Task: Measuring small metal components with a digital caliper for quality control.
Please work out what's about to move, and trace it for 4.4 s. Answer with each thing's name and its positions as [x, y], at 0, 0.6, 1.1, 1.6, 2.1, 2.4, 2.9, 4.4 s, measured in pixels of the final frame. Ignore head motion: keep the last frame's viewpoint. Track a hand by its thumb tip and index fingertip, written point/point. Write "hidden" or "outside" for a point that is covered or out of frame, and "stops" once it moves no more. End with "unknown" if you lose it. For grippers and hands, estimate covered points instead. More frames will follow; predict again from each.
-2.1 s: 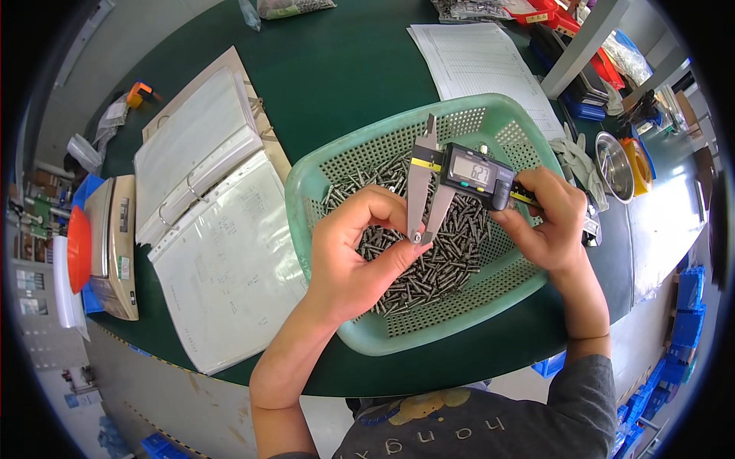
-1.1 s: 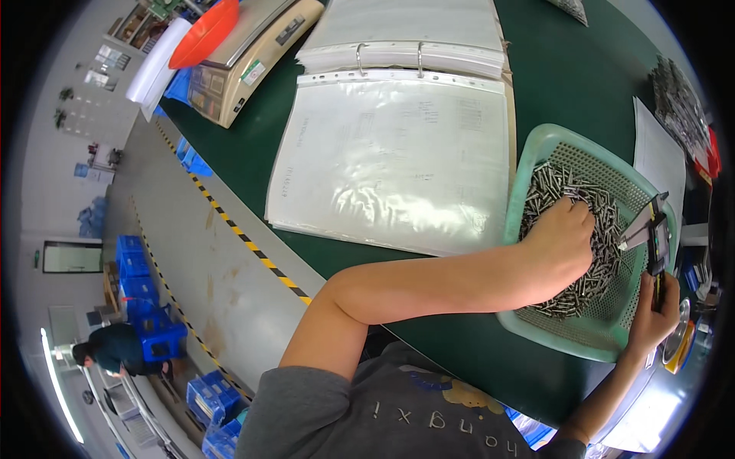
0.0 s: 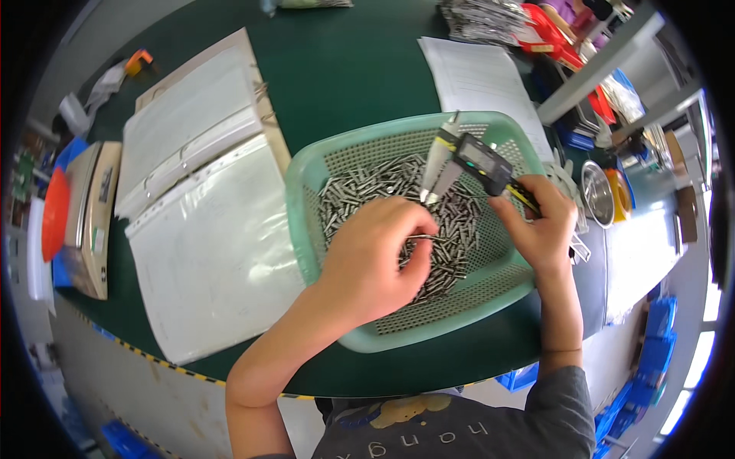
digital caliper: [477, 161] [483, 171] [471, 179] [472, 184] [483, 151] [493, 150] [481, 169] [491, 145]
left hand: [424, 244]/[429, 232] [417, 238]/[413, 212] [415, 246]/[417, 228] [412, 241]/[410, 220] [380, 252]/[374, 235] [384, 249]/[382, 249] [414, 229]/[408, 223] [380, 256]/[379, 250]
right hand: [496, 200]/[520, 186] [499, 212]/[519, 190] [491, 221]/[512, 198] [491, 224]/[521, 208] [501, 197]/[525, 186] [509, 193]/[531, 170] [500, 212]/[517, 184] [506, 193]/[525, 172]

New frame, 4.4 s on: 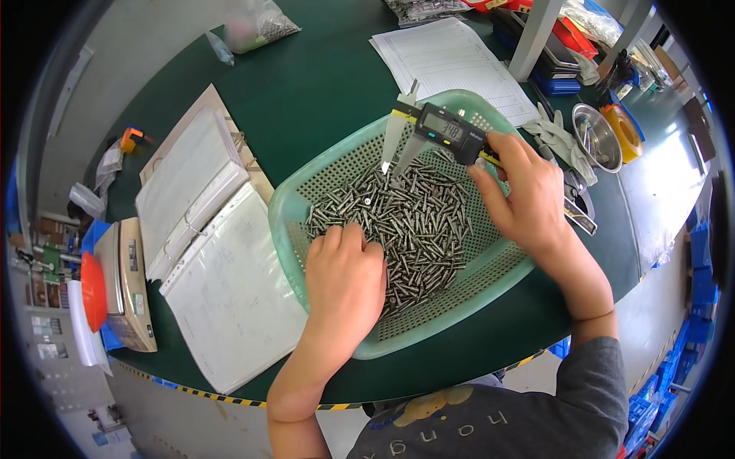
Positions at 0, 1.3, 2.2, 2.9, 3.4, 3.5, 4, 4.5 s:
digital caliper: [443, 130] [423, 180] [422, 182] [420, 182] [419, 184] [420, 178] [427, 155] [427, 157]
left hand: [375, 264]/[371, 259] [379, 261]/[367, 242] [389, 257]/[375, 231] [388, 253]/[378, 243] [388, 252]/[376, 236] [383, 252]/[372, 236] [367, 263]/[362, 258] [365, 264]/[364, 259]
right hand: [474, 172]/[488, 144] [460, 213]/[471, 175] [462, 210]/[482, 180] [458, 212]/[474, 178] [459, 212]/[479, 181] [456, 210]/[478, 179] [462, 187]/[481, 161] [462, 186]/[481, 160]

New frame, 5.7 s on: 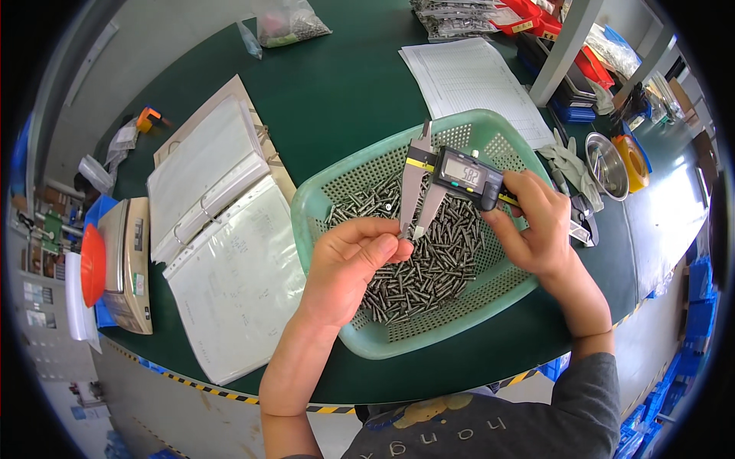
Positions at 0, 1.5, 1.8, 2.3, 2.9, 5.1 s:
digital caliper: [463, 174] [459, 165] [463, 159] [462, 171] [452, 182] [481, 123]
left hand: [384, 242]/[396, 226] [377, 275]/[376, 262] [380, 269]/[380, 265] [403, 243]/[393, 236] [406, 245]/[395, 239] [421, 204]/[413, 200]
right hand: [486, 208]/[501, 180] [484, 202]/[505, 181] [489, 193]/[504, 172] [485, 206]/[501, 180] [478, 217]/[492, 191] [498, 166]/[502, 144]

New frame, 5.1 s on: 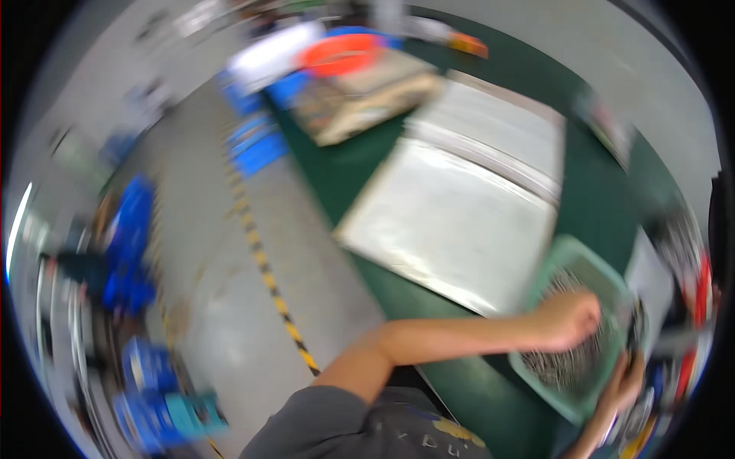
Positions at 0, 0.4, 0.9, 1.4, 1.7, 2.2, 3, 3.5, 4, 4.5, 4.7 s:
digital caliper: [637, 327] [620, 338] [610, 338] [607, 339] [607, 339] [630, 344] [617, 346] [611, 342] [609, 342] [606, 346] [623, 355]
small metal pin: hidden hidden hidden hidden hidden hidden [584, 337] [580, 339] [578, 340] [588, 349] [592, 352]
left hand: [587, 326]/[585, 320] [579, 335]/[589, 326] [573, 341]/[582, 333] [571, 344]/[583, 333] [549, 349]/[560, 335] [539, 357]/[539, 352] [579, 326]/[585, 328] [573, 331]/[582, 332] [573, 334]/[582, 332] [579, 329]/[578, 343] [592, 342]/[589, 353]
right hand: [619, 355]/[631, 348] [608, 365]/[622, 361] [598, 365]/[614, 361] [596, 367]/[611, 368] [597, 368]/[613, 369] [618, 371]/[629, 366] [604, 369]/[619, 364] [598, 367]/[613, 365] [597, 367]/[612, 367] [594, 371]/[611, 369] [607, 378]/[622, 373]

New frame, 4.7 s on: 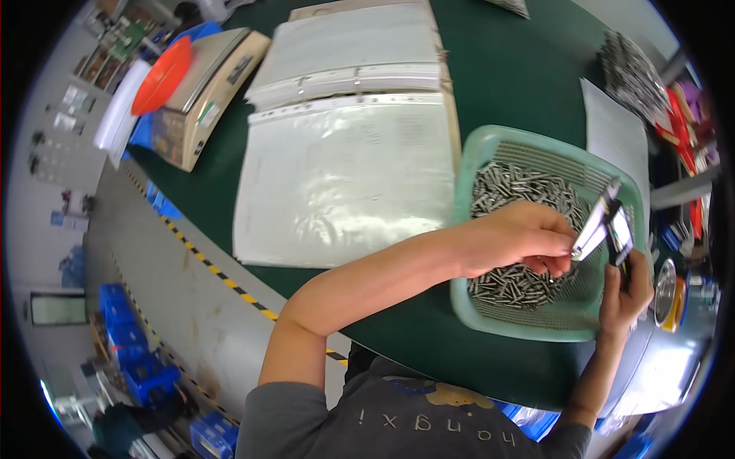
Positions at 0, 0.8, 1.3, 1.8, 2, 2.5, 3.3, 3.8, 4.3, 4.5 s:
digital caliper: [618, 229] [639, 244] [616, 238] [590, 241] [587, 239] [579, 240] [615, 235] [594, 232] [581, 229] [587, 226]
small metal pin: [573, 252] hidden hidden [550, 273] [544, 275] [532, 267] [544, 261] [552, 257] [532, 252] hidden
left hand: [569, 242]/[570, 253] [590, 264]/[586, 285] [571, 251]/[573, 269] [556, 251]/[559, 260] [549, 245]/[557, 256] [530, 228]/[545, 237] [568, 250]/[573, 249] [542, 250]/[553, 248] [534, 247]/[544, 235] [518, 285]/[524, 269]
right hand: [609, 263]/[625, 250] [626, 274]/[637, 250] [607, 269]/[621, 250] [588, 274]/[611, 254] [587, 271]/[611, 254] [584, 272]/[610, 261] [609, 269]/[622, 248] [593, 265]/[613, 250] [585, 264]/[610, 257] [589, 264]/[614, 257]

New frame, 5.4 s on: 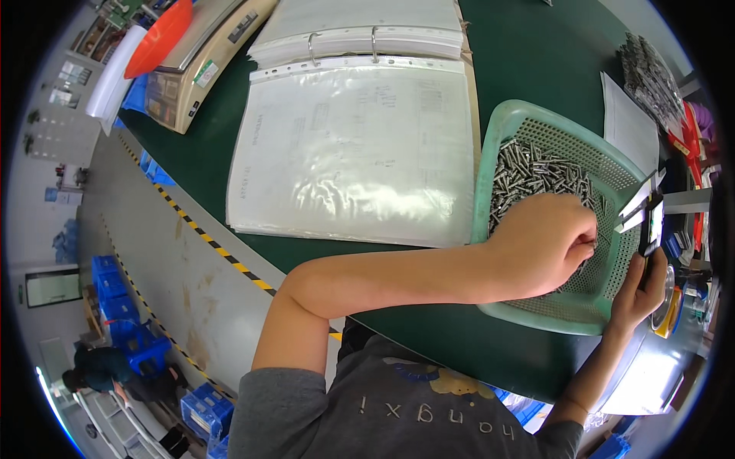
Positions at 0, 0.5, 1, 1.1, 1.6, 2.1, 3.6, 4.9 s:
digital caliper: [652, 220] [627, 222] [611, 221] [612, 221] [609, 219] [606, 220] [624, 221] [627, 215]
small metal pin: [590, 243] [579, 228] [575, 236] [578, 238] [573, 240] [570, 240] hidden hidden
left hand: [586, 252]/[581, 243] [573, 237]/[580, 226] [570, 242]/[576, 234] [572, 243]/[579, 237] [567, 245]/[574, 235] [563, 247]/[571, 232] [519, 249]/[519, 243] [560, 260]/[559, 249]
right hand: [641, 256]/[652, 243] [616, 254]/[634, 243] [607, 257]/[625, 246] [607, 257]/[625, 246] [607, 259]/[628, 253] [602, 259]/[624, 250] [619, 255]/[635, 246] [616, 246]/[637, 240]

